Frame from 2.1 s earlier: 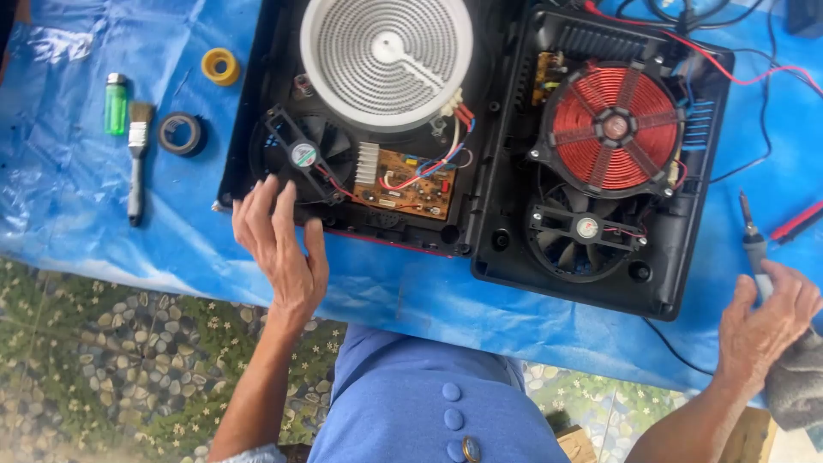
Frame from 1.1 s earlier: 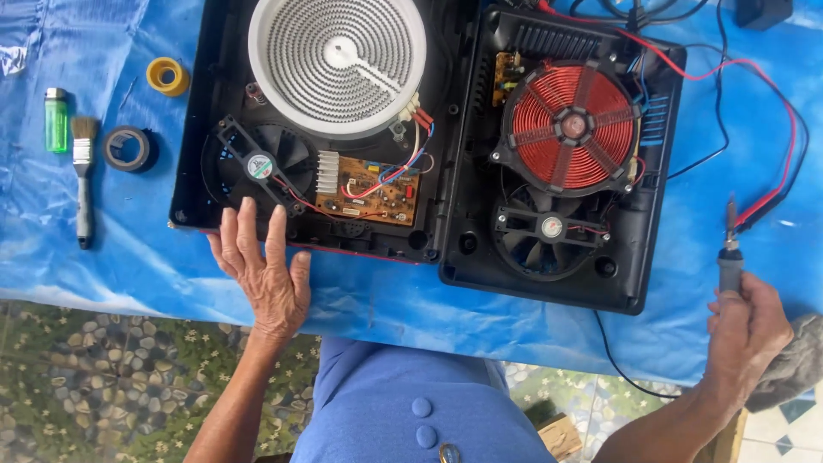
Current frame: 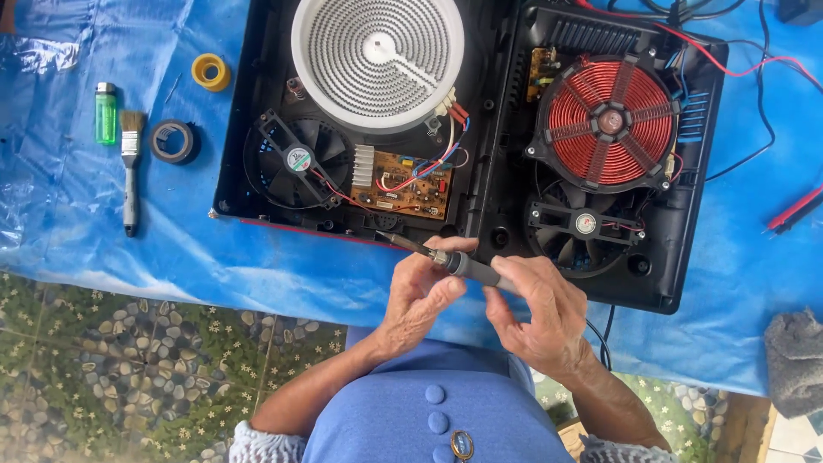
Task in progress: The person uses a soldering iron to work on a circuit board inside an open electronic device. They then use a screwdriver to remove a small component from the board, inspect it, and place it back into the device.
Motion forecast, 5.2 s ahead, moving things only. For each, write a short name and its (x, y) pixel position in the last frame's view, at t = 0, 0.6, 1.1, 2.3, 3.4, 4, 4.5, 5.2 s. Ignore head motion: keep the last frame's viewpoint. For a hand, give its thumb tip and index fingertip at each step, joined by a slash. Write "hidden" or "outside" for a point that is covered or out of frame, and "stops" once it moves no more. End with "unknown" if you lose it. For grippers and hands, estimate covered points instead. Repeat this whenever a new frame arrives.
grey and white soldering iron: (486, 274) (536, 278) (538, 228) (463, 259) (460, 252) (493, 230) (482, 240) (471, 227)
left hand: (468, 279)/(475, 241) (490, 249)/(515, 247) (368, 226)/(369, 201) (362, 203)/(357, 195) (363, 191)/(354, 188) (366, 191)/(354, 190) (371, 194)/(359, 195) (373, 199)/(360, 200)
right hand: (485, 280)/(493, 258) (517, 305)/(537, 255) (494, 235)/(493, 203) (434, 252)/(430, 241) (426, 250)/(424, 237) (460, 224)/(452, 211) (448, 237)/(442, 223) (435, 226)/(431, 212)

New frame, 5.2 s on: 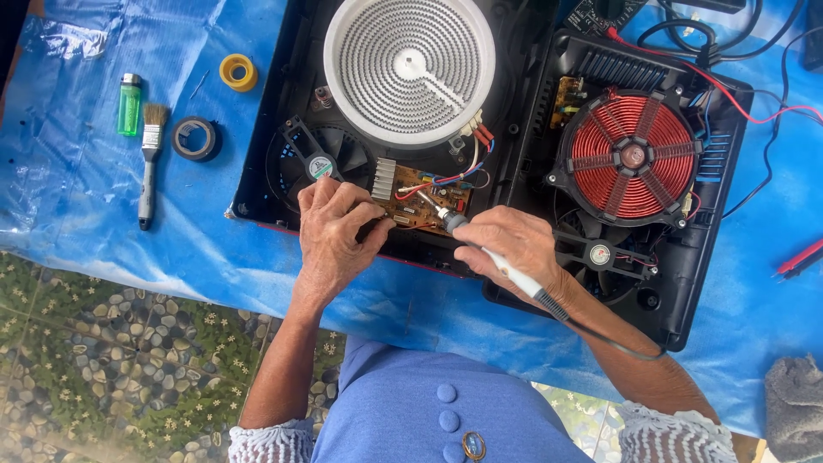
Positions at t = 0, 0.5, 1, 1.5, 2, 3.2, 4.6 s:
grey and white soldering iron: (491, 255) (507, 213) (487, 237) (476, 222) (491, 183) (490, 229) (497, 227)
right hand: (455, 250)/(452, 237) (471, 195)/(467, 196) (451, 222)/(445, 223) (434, 211)/(433, 212) (454, 161)/(449, 177) (452, 206)/(451, 222) (465, 230)/(464, 219)

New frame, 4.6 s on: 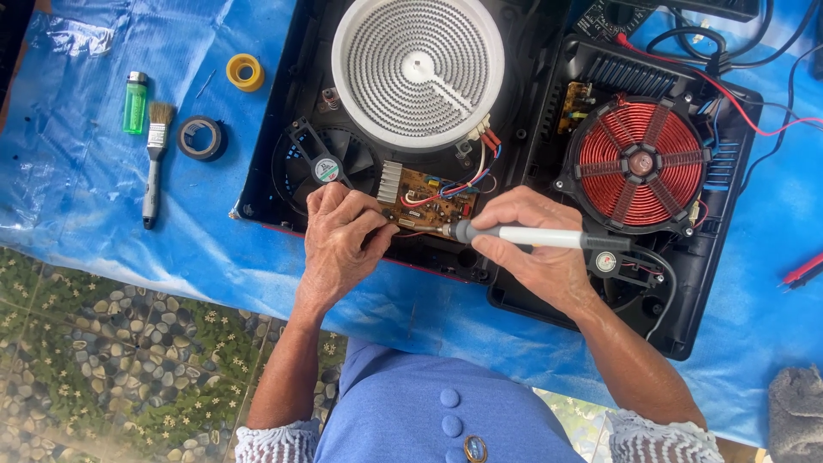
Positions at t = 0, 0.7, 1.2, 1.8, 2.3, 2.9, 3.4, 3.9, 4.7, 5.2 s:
grey and white soldering iron: (504, 234) (469, 274) (475, 253) (490, 215) (517, 210) (496, 243) (475, 292) (487, 283) (497, 297) (510, 300)
left hand: (396, 221)/(382, 229) (392, 218)/(388, 219) (402, 223)/(393, 222) (411, 224)/(403, 226) (399, 215)/(390, 208) stops
right hand: (471, 236)/(472, 225) (443, 263)/(440, 258) (445, 255)/(442, 241) (467, 222)/(467, 203) (492, 208)/(489, 198) (470, 239)/(468, 225) (455, 280)/(442, 271) (468, 273)/(462, 274) (478, 281)/(473, 283) (488, 286)/(481, 288)

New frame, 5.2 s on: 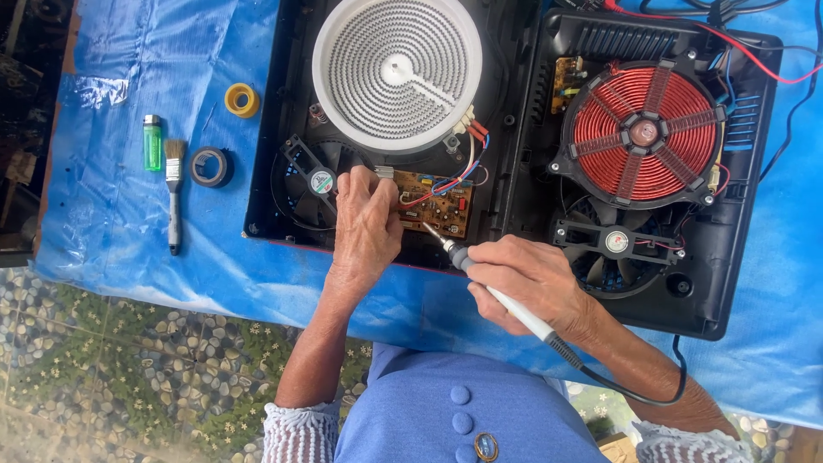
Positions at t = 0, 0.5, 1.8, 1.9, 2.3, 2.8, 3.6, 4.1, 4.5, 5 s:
grey and white soldering iron: (496, 291) (531, 277) (548, 261) (546, 260) (544, 248) (548, 243) (550, 242) (547, 248) (549, 250) (542, 256)
left hand: (391, 219)/(387, 208) (390, 219)/(387, 211) (430, 272)/(434, 266) (429, 272)/(435, 266) stops
right hand: (473, 278)/(467, 281) (505, 268)/(500, 270) (517, 255)/(525, 244) (518, 255)/(525, 244) (513, 237)/(521, 232) (520, 235)/(529, 230) (522, 234)/(529, 230) (517, 237)/(528, 233) (519, 238)/(529, 235) (513, 245)/(522, 240)

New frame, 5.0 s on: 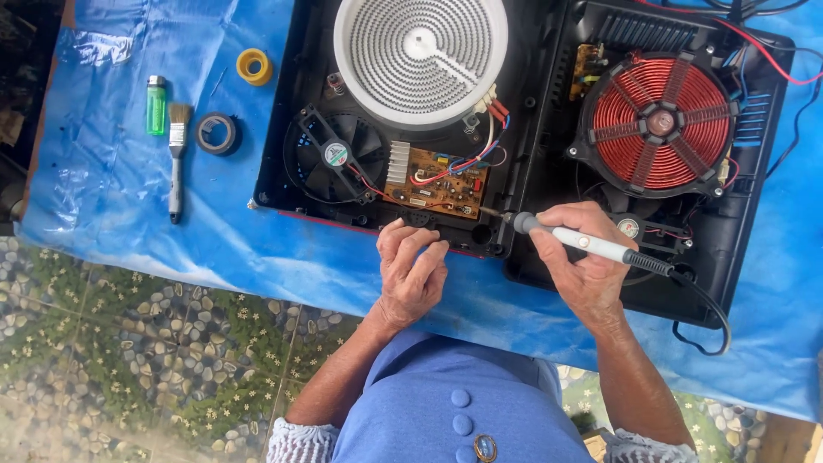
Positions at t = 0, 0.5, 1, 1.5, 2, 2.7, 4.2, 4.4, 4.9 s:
grey and white soldering iron: (561, 234) (587, 246) (819, 287) outside outside (814, 336) (811, 306) (807, 310) (800, 310)
left hand: (436, 248)/(448, 245) (438, 249)/(448, 245) (439, 252)/(446, 252) (451, 256)/(445, 250) (454, 256)/(444, 249) (454, 254)/(444, 248) (447, 256)/(451, 251) (439, 260)/(443, 254) (416, 263)/(419, 254)
right hand: (532, 223)/(542, 218) (554, 231)/(566, 228) outside/(818, 277) outside (817, 324)/(815, 320) (795, 315)/(797, 311) (811, 329)/(809, 316) (813, 330)/(811, 327) outside/(805, 319)

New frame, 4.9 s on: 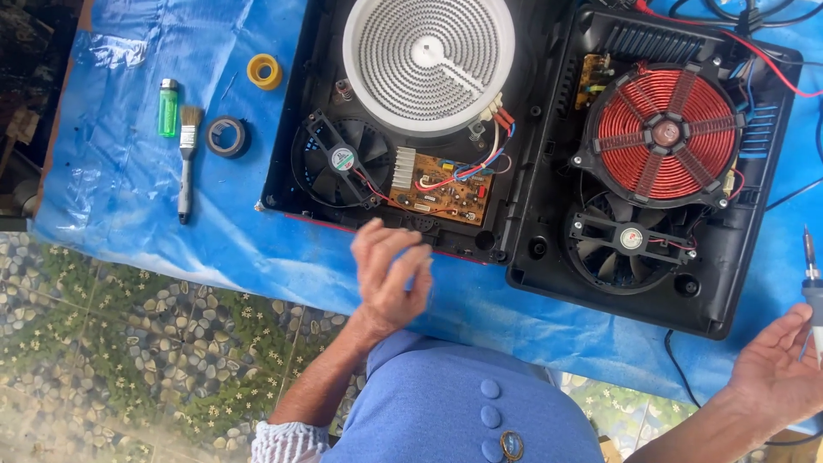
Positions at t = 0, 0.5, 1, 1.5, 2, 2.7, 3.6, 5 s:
grey and white soldering iron: (817, 315) (820, 301) stops
clear-handled tester screwdriver: hidden hidden hidden (239, 173) (146, 191) (701, 308) outside outside
left hand: (426, 258)/(429, 249) (240, 186)/(245, 165) (272, 207)/(265, 190) (235, 211)/(227, 212) (183, 241)/(185, 239) (647, 350)/(645, 360) (634, 317)/(637, 321) (615, 301)/(647, 297)
right hand: outside/(822, 325) outside/(820, 318) outside/(820, 316) (802, 333)/(795, 308) (783, 317)/(777, 304) (634, 339)/(643, 320) outside outside

